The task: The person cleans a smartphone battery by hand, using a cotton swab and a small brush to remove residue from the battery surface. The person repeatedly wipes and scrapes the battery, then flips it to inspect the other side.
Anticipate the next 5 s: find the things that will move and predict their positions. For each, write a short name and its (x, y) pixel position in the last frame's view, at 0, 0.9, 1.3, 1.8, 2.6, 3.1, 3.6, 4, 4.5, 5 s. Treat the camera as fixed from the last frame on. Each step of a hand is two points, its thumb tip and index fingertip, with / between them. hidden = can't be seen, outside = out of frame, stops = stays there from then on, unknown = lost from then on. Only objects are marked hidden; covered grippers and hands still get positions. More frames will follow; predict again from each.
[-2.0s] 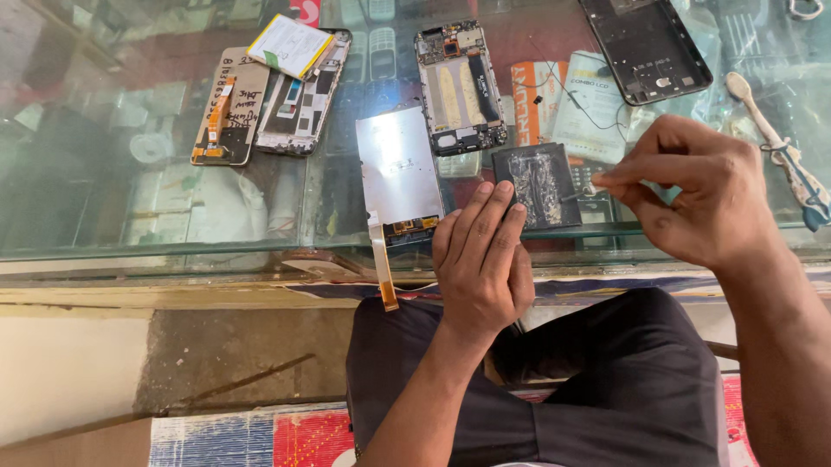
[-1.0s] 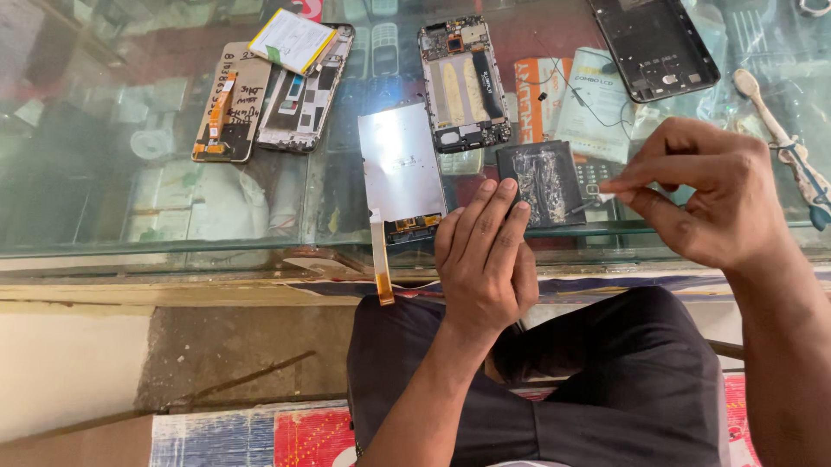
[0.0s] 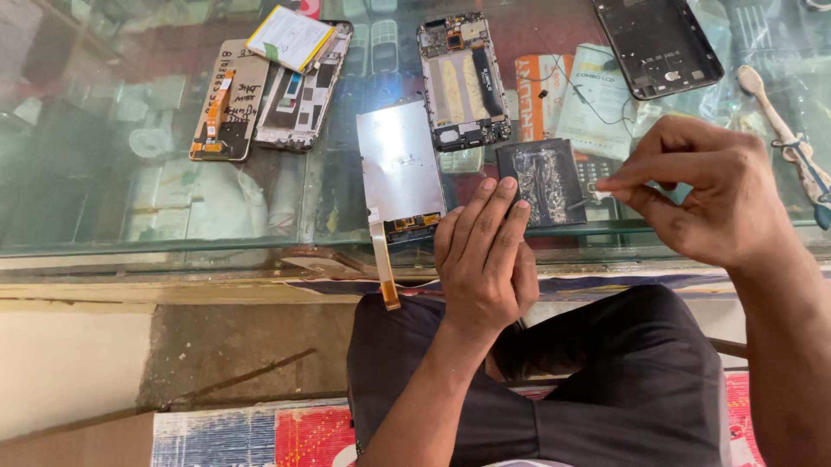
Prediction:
white precision screwdriver: (604, 193) (586, 166) (587, 161) (596, 155) (578, 172) (579, 178) (579, 177) (579, 182) (582, 193) (577, 195)
right hand: (621, 188)/(606, 174) (608, 164)/(597, 153) (609, 153)/(600, 148) (613, 150)/(600, 144) (601, 171)/(578, 159) (599, 173)/(581, 164) (604, 171)/(582, 161) (599, 174)/(579, 168) (597, 181)/(577, 172) (591, 181)/(568, 172)

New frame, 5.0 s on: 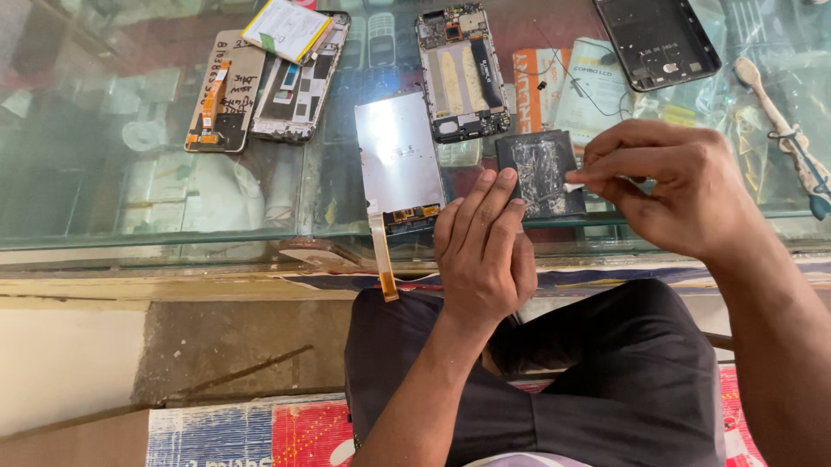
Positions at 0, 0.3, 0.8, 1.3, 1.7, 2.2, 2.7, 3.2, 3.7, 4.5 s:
white precision screwdriver: (575, 185) (571, 159) (569, 156) (568, 160) (571, 168) (567, 167) (573, 174) (574, 187) (572, 187) (578, 192)
right hand: (589, 172)/(566, 163) (596, 172)/(570, 161) (601, 156)/(565, 145) (595, 164)/(574, 160) (588, 164)/(572, 157) (590, 173)/(568, 166) (597, 181)/(576, 168) (596, 185)/(573, 171) (593, 183)/(572, 172) (605, 185)/(579, 173)

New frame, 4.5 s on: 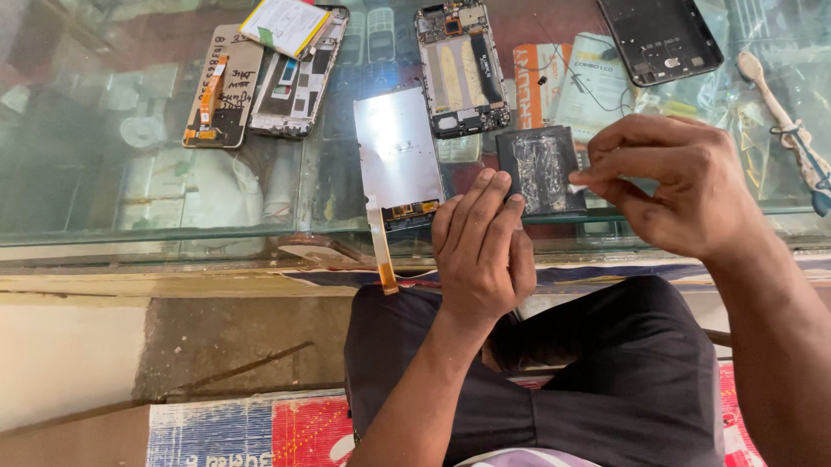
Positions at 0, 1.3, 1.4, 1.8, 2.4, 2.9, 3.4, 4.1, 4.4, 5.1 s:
white precision screwdriver: (578, 187) (626, 155) stops
white and blue toothbrush: (791, 130) (604, 223) (635, 210) (616, 229) (596, 203) (556, 225) (587, 188) (612, 226) (556, 280) (551, 292)
left hand: (511, 223)/(517, 198) (516, 218)/(516, 189) (515, 221)/(520, 192) (514, 223)/(518, 193) (516, 223)/(517, 206) (512, 226)/(513, 206) (509, 222)/(512, 210) (509, 222)/(508, 210) (501, 236)/(491, 205) (498, 242)/(492, 195)
right hand: (605, 180)/(579, 168) (627, 231)/(609, 190) (630, 240)/(612, 195) (614, 269)/(599, 223) (595, 244)/(581, 204) (591, 233)/(575, 193) (576, 211)/(562, 159) (610, 272)/(591, 230) (581, 291)/(561, 246) (581, 276)/(563, 231)

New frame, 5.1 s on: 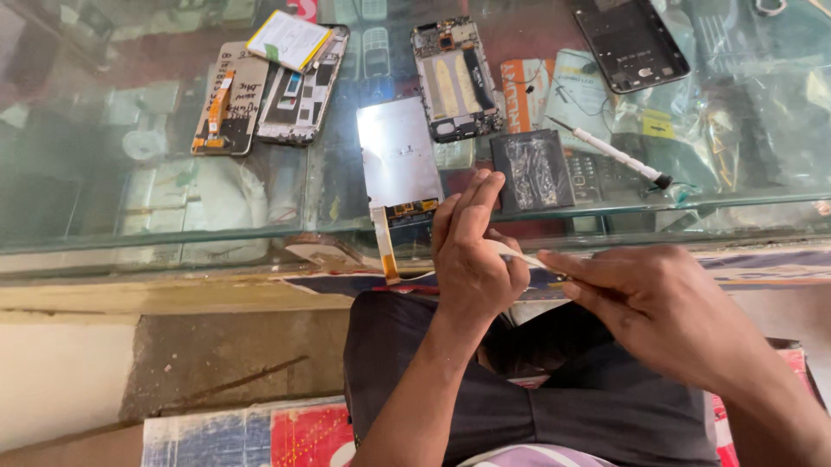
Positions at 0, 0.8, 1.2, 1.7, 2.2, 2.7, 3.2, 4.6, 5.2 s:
black phone battery: (532, 170) (534, 164) (534, 163) (531, 164) (536, 163) (536, 162) (537, 163) (532, 140) (530, 142)
white precision screwdriver: (610, 150) (610, 150) (610, 150) (610, 150) (610, 150) (610, 150) (610, 150) (596, 143) (593, 145)
white and blue toothbrush: (548, 266) (599, 234) (594, 227) (586, 169) (564, 228) (591, 254) (707, 113) (764, 128) (764, 128)
left hand: (494, 230)/(489, 184) (492, 217)/(491, 181) (505, 216)/(493, 178) (505, 217)/(493, 180) (507, 217)/(498, 181) (507, 215)/(500, 181) (505, 220)/(509, 185) (536, 209)/(513, 162) (535, 209)/(511, 164)
right hand: (574, 257)/(556, 215) (601, 277)/(593, 233) (589, 249)/(585, 205) (573, 209)/(563, 175) (588, 240)/(570, 195) (610, 280)/(602, 236) (692, 121)/(703, 92) (606, 150)/(603, 150) (611, 140)/(604, 151)

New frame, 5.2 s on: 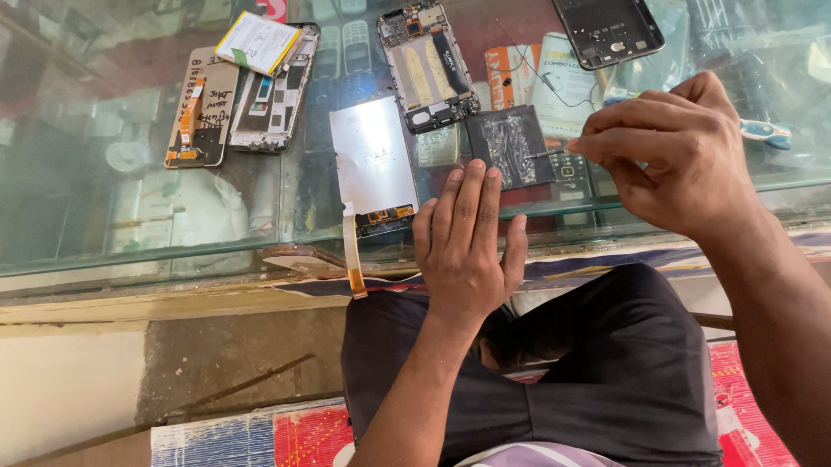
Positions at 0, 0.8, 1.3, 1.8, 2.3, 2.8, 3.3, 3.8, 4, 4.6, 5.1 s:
white precision screwdriver: (573, 149) (582, 165) (580, 156) (581, 162) (585, 160) (585, 163) (588, 164) (560, 202) (545, 212) (566, 198) (557, 202)
right hand: (595, 142)/(587, 154) (604, 158)/(592, 167) (607, 150)/(595, 156) (607, 155)/(599, 159) (605, 156)/(596, 159) (612, 165)/(600, 160) (608, 159)/(605, 158) (577, 227)/(569, 198) (564, 225)/(557, 198) (557, 215)/(552, 189) (546, 220)/(544, 195)

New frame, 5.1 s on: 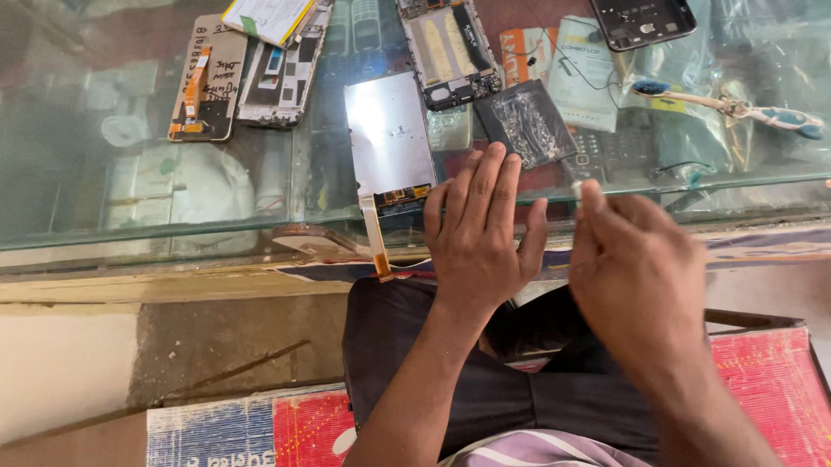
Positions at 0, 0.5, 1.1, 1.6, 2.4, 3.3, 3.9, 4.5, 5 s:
white precision screwdriver: (579, 192) (584, 218) (567, 195) (547, 205) (560, 220) (557, 206) (573, 191) (584, 221) (578, 210)
right hand: (565, 210)/(563, 184) (577, 227)/(576, 201) (575, 209)/(567, 182) (568, 220)/(560, 192) (560, 229)/(551, 198) (564, 209)/(556, 181) (571, 219)/(563, 194) (580, 221)/(572, 192) (592, 205)/(582, 177)

